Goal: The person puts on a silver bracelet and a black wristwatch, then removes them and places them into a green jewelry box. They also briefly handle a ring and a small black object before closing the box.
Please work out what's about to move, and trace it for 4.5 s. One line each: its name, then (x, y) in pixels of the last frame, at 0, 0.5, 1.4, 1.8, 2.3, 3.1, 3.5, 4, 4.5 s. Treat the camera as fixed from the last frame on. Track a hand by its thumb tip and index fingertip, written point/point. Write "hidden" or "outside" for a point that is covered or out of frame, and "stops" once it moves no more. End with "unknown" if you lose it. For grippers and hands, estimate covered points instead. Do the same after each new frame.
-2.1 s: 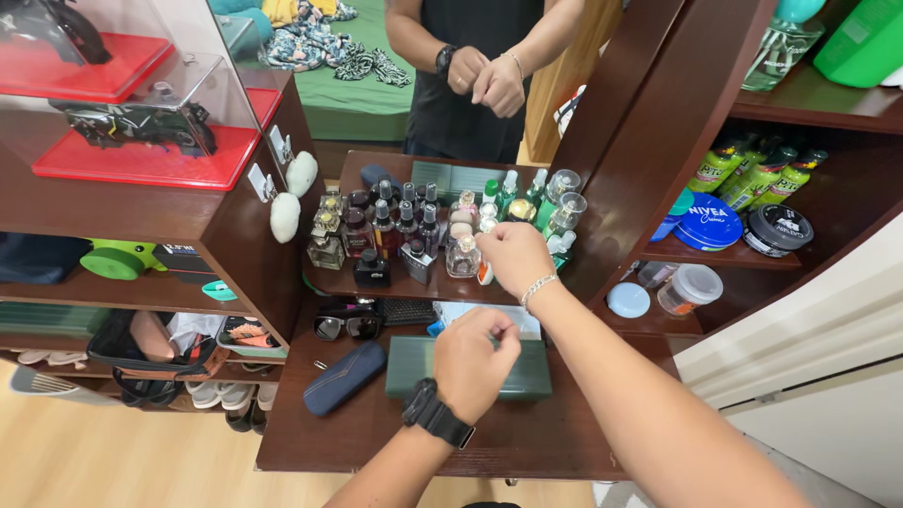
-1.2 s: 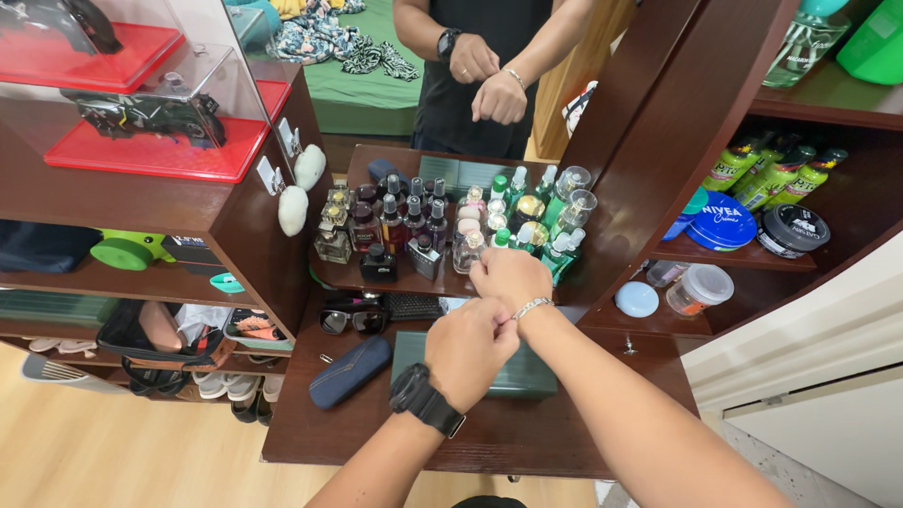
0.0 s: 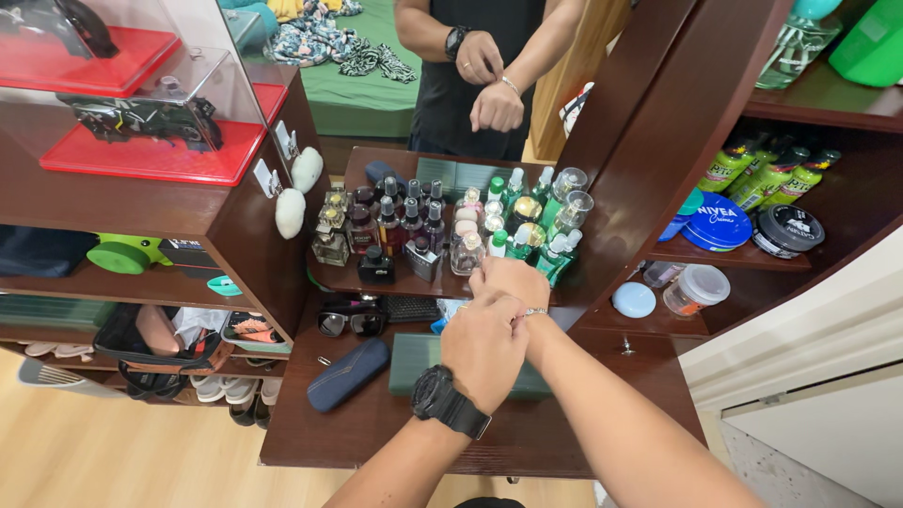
silver chain bracelet: (532, 312) (527, 333) (530, 339) (533, 340) (520, 359) (529, 398) (524, 407) (522, 405) (518, 420)
left hand: (519, 322)/(518, 316) (515, 340)/(512, 341) (530, 343)/(507, 348) (519, 341)/(509, 349) (436, 284)/(436, 298) (440, 258)/(438, 273) (438, 251)/(437, 266) (444, 252)/(443, 267) (433, 254)/(434, 268)
right hand: (476, 272)/(489, 282) (482, 299)/(493, 308) (483, 295)/(493, 304) (487, 297)/(497, 304) (454, 300)/(468, 315) (436, 353)/(439, 345) (441, 342)/(450, 355) (444, 345)/(450, 351) (435, 356)/(449, 338)

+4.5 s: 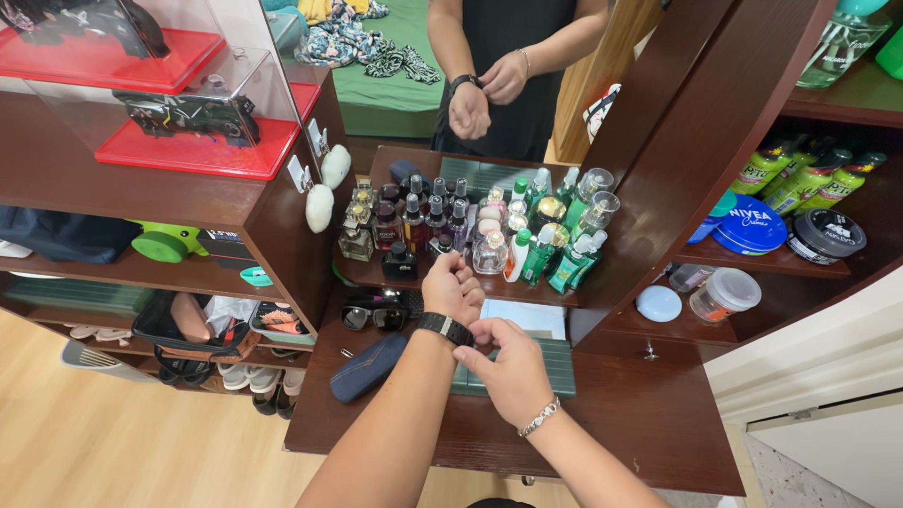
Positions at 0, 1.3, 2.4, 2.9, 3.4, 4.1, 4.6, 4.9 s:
silver chain bracelet: (539, 418) (544, 413) (564, 380) (551, 349) (553, 329) stops
left hand: (456, 251)/(456, 265) (463, 257)/(461, 270) (462, 253)/(459, 271) (543, 344)/(540, 341) (540, 334)/(530, 334) stops
right hand: (458, 351)/(471, 334) (456, 357)/(469, 335) (477, 325)/(478, 326) (495, 308)/(506, 310) (503, 291)/(514, 291) stops

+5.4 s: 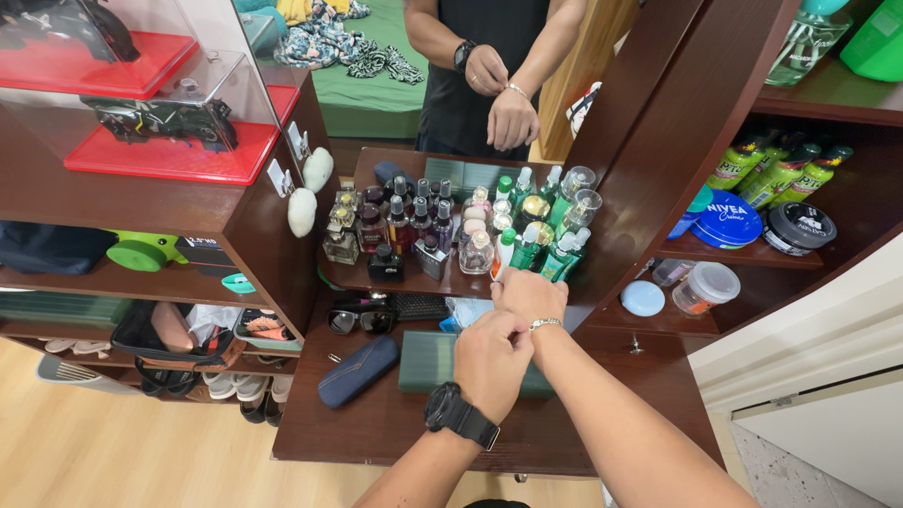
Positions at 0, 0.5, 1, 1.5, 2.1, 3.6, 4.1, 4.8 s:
silver chain bracelet: (545, 323) (547, 321) (545, 321) (537, 309) (537, 301) (554, 310) (536, 295) (516, 329)
left hand: (524, 331)/(523, 329) (526, 332)/(524, 330) (524, 332)/(526, 327) (511, 322)/(509, 317) (517, 324)/(512, 318) (539, 298)/(536, 290) (541, 278)/(535, 276) (515, 285)/(512, 283)
right hand: (496, 287)/(507, 292) (496, 288)/(505, 293) (500, 283)/(508, 289) (497, 263)/(505, 269) (499, 258)/(507, 264) (503, 301)/(501, 295) (521, 321)/(494, 317) (521, 306)/(495, 304)

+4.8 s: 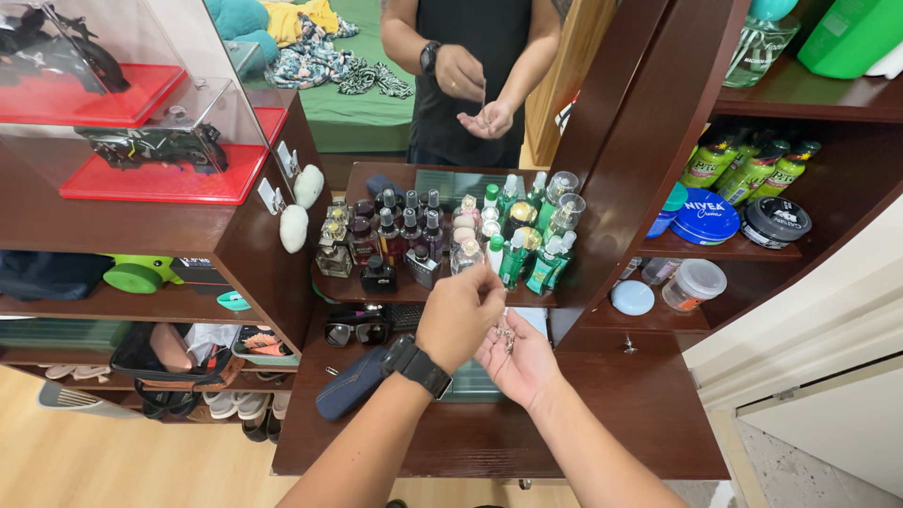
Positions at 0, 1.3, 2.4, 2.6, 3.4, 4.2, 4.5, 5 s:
silver chain bracelet: (505, 334) hidden hidden hidden hidden hidden hidden (569, 359)
green jewelry box: (473, 374) (473, 370) (474, 367) (475, 366) (482, 366) (487, 366) stops
left hand: (499, 291)/(497, 290) (458, 414)/(454, 336) (464, 407)/(453, 330) (460, 410)/(453, 330) (456, 351)/(454, 328) (464, 303)/(454, 321) (467, 316)/(450, 320) (483, 378)/(482, 346)
right hand: (511, 312)/(485, 311) (520, 405)/(524, 344) (542, 406)/(534, 340) (543, 402)/(533, 342) (552, 375)/(540, 333) (553, 396)/(551, 397) (558, 386)/(559, 378) (562, 369)/(554, 360)

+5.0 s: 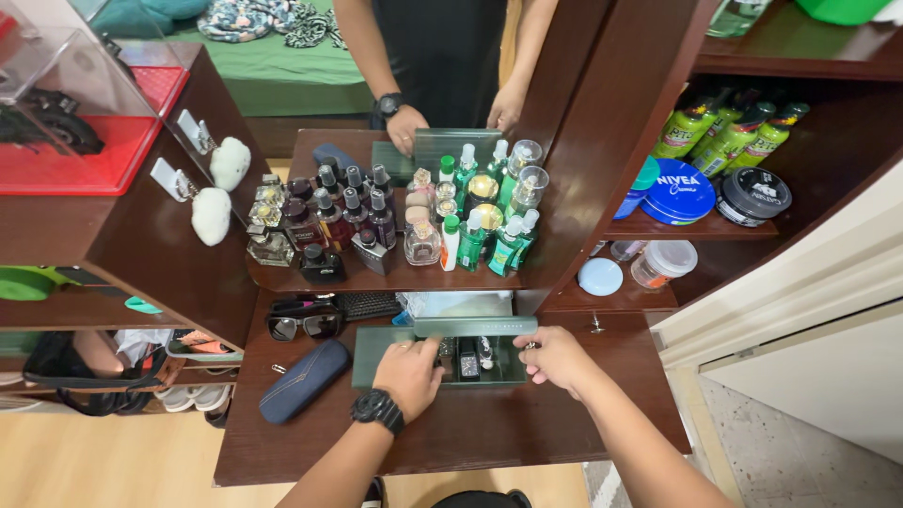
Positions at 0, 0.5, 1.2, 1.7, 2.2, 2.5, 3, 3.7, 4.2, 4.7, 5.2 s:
silver chain bracelet: (531, 344) (523, 345) (502, 359) (488, 369) (485, 371) (487, 372) (481, 379) stops
green jewelry box: (446, 354) (442, 356) (434, 359) (430, 359) (429, 360) (429, 361) (429, 362) (415, 367) stops
left hand: (439, 371)/(437, 337) (439, 382)/(429, 309) (431, 382)/(426, 292) (431, 382)/(426, 293) (431, 382)/(426, 294) (431, 381)/(425, 293) (430, 372)/(425, 295) (390, 255)/(412, 251) (326, 272)/(409, 222) (322, 281)/(407, 234) (323, 290)/(411, 245)
right hand: (523, 356)/(515, 346) (516, 355)/(512, 344) (508, 360)/(501, 348) (505, 359)/(493, 352) (508, 361)/(493, 352) (510, 361)/(492, 353) (513, 362)/(495, 350) (434, 357)/(432, 347) (460, 305)/(465, 275) (447, 307)/(442, 295) (448, 309)/(458, 294)

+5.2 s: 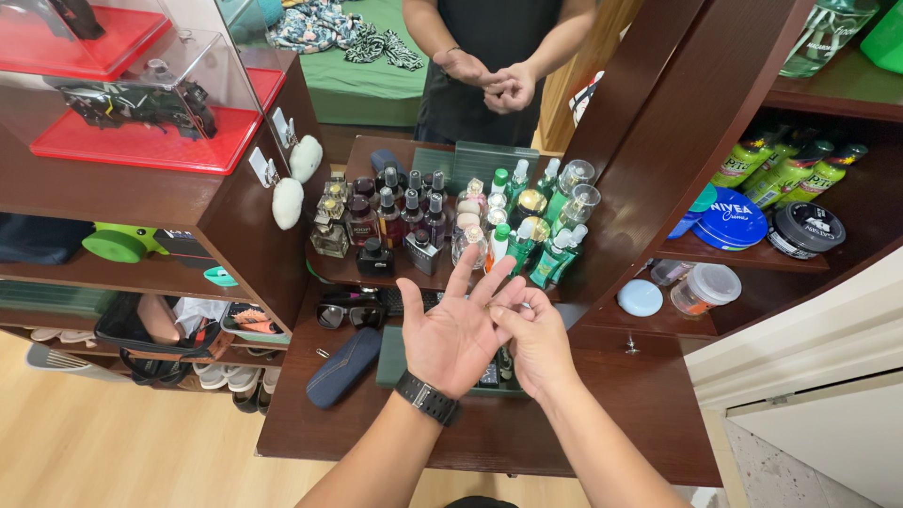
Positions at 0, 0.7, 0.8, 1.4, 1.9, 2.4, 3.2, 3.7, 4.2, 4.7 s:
gold ring: hidden (488, 339) (489, 340) (485, 339) (483, 339) (482, 338) (483, 337) (490, 338) (506, 339) (524, 340)
left hand: (395, 277)/(477, 244) (388, 270)/(486, 255) (390, 271)/(486, 256) (385, 273)/(482, 259) (381, 272)/(478, 257) (381, 274)/(478, 258) (382, 275)/(479, 261) (382, 276)/(482, 263) (378, 274)/(481, 264) (426, 286)/(460, 282)
right hand: (499, 309)/(509, 297) (500, 338)/(493, 326) (500, 340)/(490, 326) (495, 339)/(489, 327) (492, 341)/(490, 331) (491, 340)/(487, 331) (492, 342)/(486, 327) (496, 337)/(490, 333) (505, 337)/(499, 332) (530, 338)/(524, 332)

